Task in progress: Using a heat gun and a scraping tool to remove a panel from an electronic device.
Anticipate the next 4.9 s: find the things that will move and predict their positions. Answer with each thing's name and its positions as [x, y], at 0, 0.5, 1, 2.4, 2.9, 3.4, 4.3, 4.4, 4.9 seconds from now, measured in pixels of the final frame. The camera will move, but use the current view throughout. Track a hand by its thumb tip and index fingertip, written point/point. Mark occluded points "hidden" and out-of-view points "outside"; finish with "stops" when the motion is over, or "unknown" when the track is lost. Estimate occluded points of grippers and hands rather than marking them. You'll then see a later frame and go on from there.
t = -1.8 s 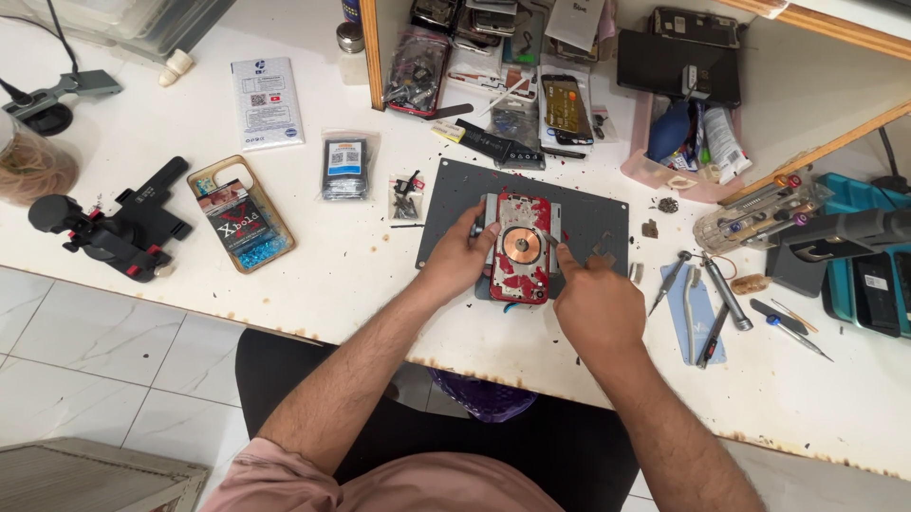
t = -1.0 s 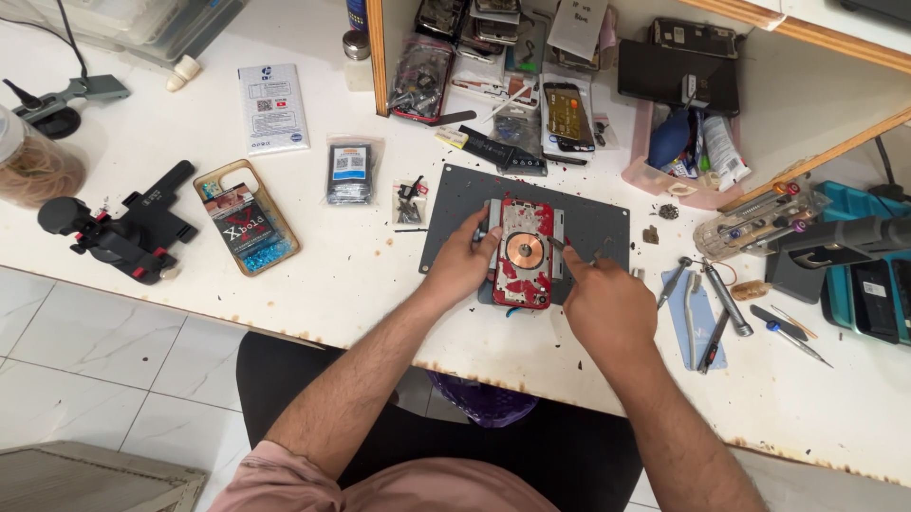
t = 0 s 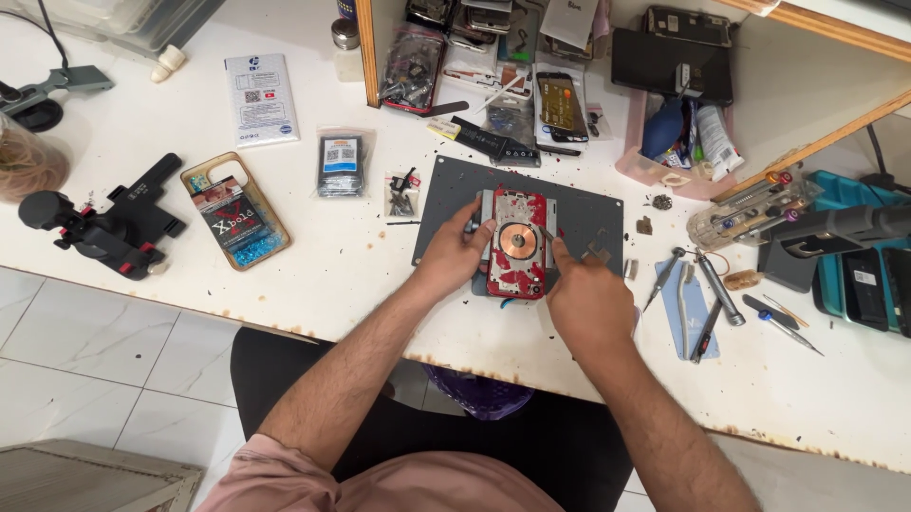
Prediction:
thin metal scraping tool: [549, 235] [550, 234] [548, 233] [550, 232] [549, 230] [566, 226] [547, 235] stops
right hand: [572, 278]/[558, 244] [577, 270]/[562, 243] [570, 282]/[557, 244] [573, 276]/[561, 245] [567, 279]/[558, 241] [590, 269]/[577, 234] [561, 282]/[554, 249] [567, 277]/[554, 247] [565, 284]/[555, 247]

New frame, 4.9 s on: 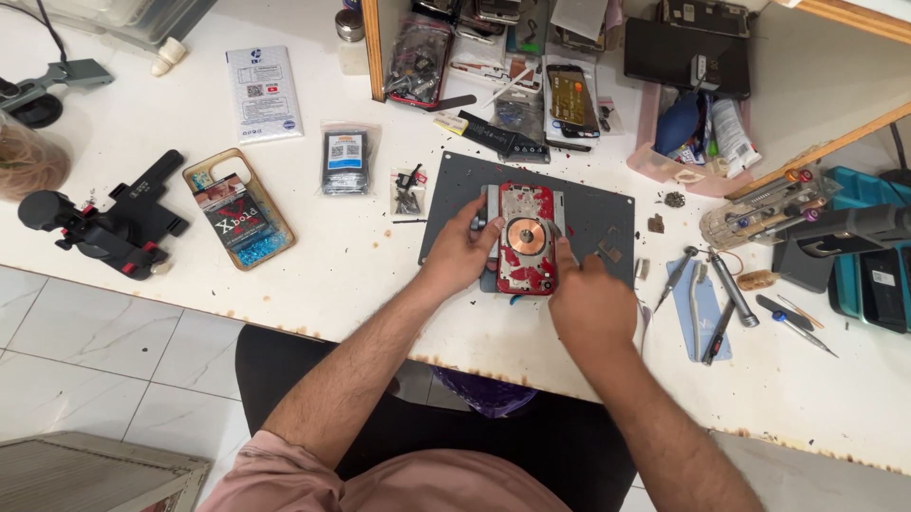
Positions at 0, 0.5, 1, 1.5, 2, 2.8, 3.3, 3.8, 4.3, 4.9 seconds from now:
right hand: [574, 285]/[564, 247] [582, 288]/[569, 257] [586, 273]/[571, 247] [587, 280]/[572, 258] [591, 286]/[569, 258] [593, 274]/[574, 254] stops

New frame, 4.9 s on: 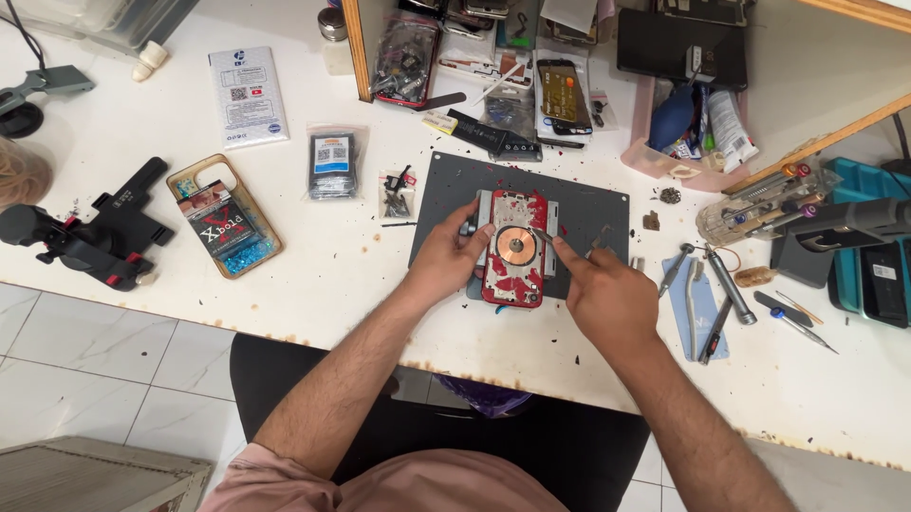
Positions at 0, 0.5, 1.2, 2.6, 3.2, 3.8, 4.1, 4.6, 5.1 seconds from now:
thin metal scraping tool: [545, 238] [551, 238] [547, 240] [567, 240] [672, 276] [667, 301] stops
black heat gun with hose: [865, 218] [865, 218] [865, 218] [865, 218] [865, 218] [865, 218] [865, 218] outside outside
left hand: [493, 229]/[484, 211] [494, 231]/[484, 210] [491, 230]/[483, 210] [491, 226]/[482, 207] [489, 223]/[483, 206] [447, 258]/[430, 222] [385, 300]/[373, 280] [382, 297]/[377, 277] [381, 293]/[374, 273]
right hand: [583, 272]/[561, 247] [582, 272]/[566, 248] [576, 268]/[563, 250] [585, 260]/[577, 240] [676, 295]/[674, 277] [676, 306]/[679, 293] outside outside outside

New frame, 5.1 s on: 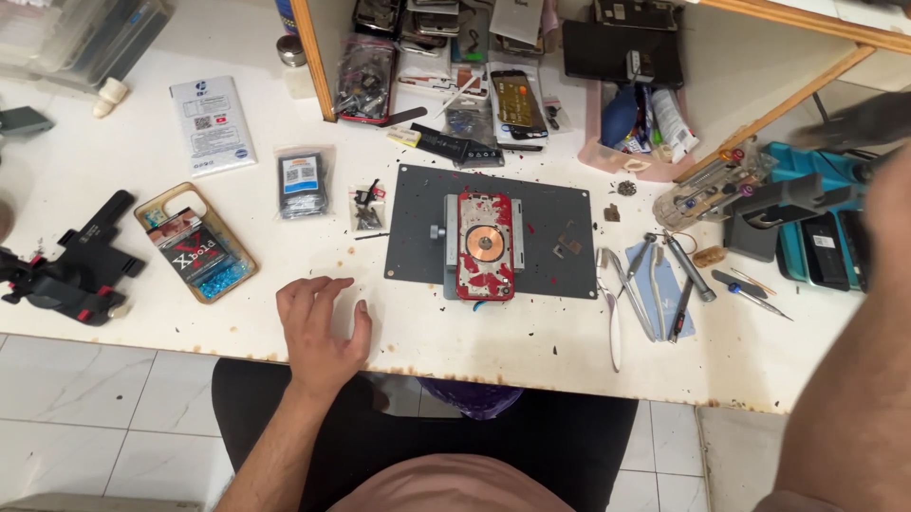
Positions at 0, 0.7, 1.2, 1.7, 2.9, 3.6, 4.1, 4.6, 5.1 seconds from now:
black heat gun with hose: [863, 125] [632, 106] [573, 129] [565, 137] [559, 138] [557, 130] [560, 125] [567, 126] [580, 116]
right hand: [893, 128]/[892, 116] [639, 85]/[672, 74] [587, 111]/[615, 101] [573, 123]/[599, 115] [563, 126]/[593, 111] [562, 114]/[589, 105] [566, 113]/[592, 105] [570, 110]/[599, 105] [568, 115]/[599, 98]

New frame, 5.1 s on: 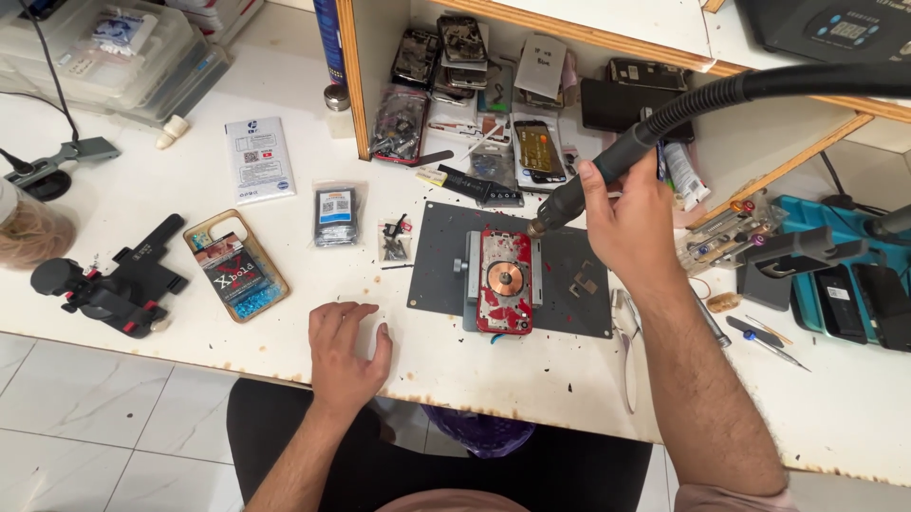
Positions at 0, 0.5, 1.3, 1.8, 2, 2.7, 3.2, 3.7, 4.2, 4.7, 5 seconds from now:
right hand: [590, 165]/[618, 150] [589, 164]/[617, 154] [591, 171]/[614, 161] [587, 176]/[611, 165] [587, 175]/[612, 163] [589, 178]/[612, 167] [590, 177]/[613, 169] [593, 174]/[616, 167] [592, 159]/[615, 153] [589, 161]/[612, 155] [586, 174]/[610, 159]

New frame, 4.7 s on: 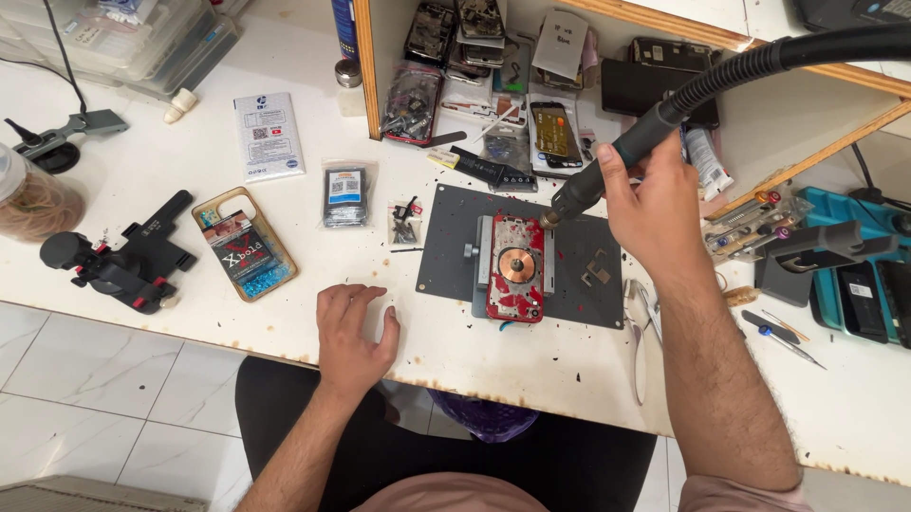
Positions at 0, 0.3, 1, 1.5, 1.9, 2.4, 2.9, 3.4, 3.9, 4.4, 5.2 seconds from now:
right hand: [610, 144]/[634, 138] [607, 158]/[632, 143] [608, 149]/[635, 138] [608, 148]/[634, 134] [602, 159]/[631, 142] [600, 163]/[630, 145] [606, 162]/[632, 144] stops

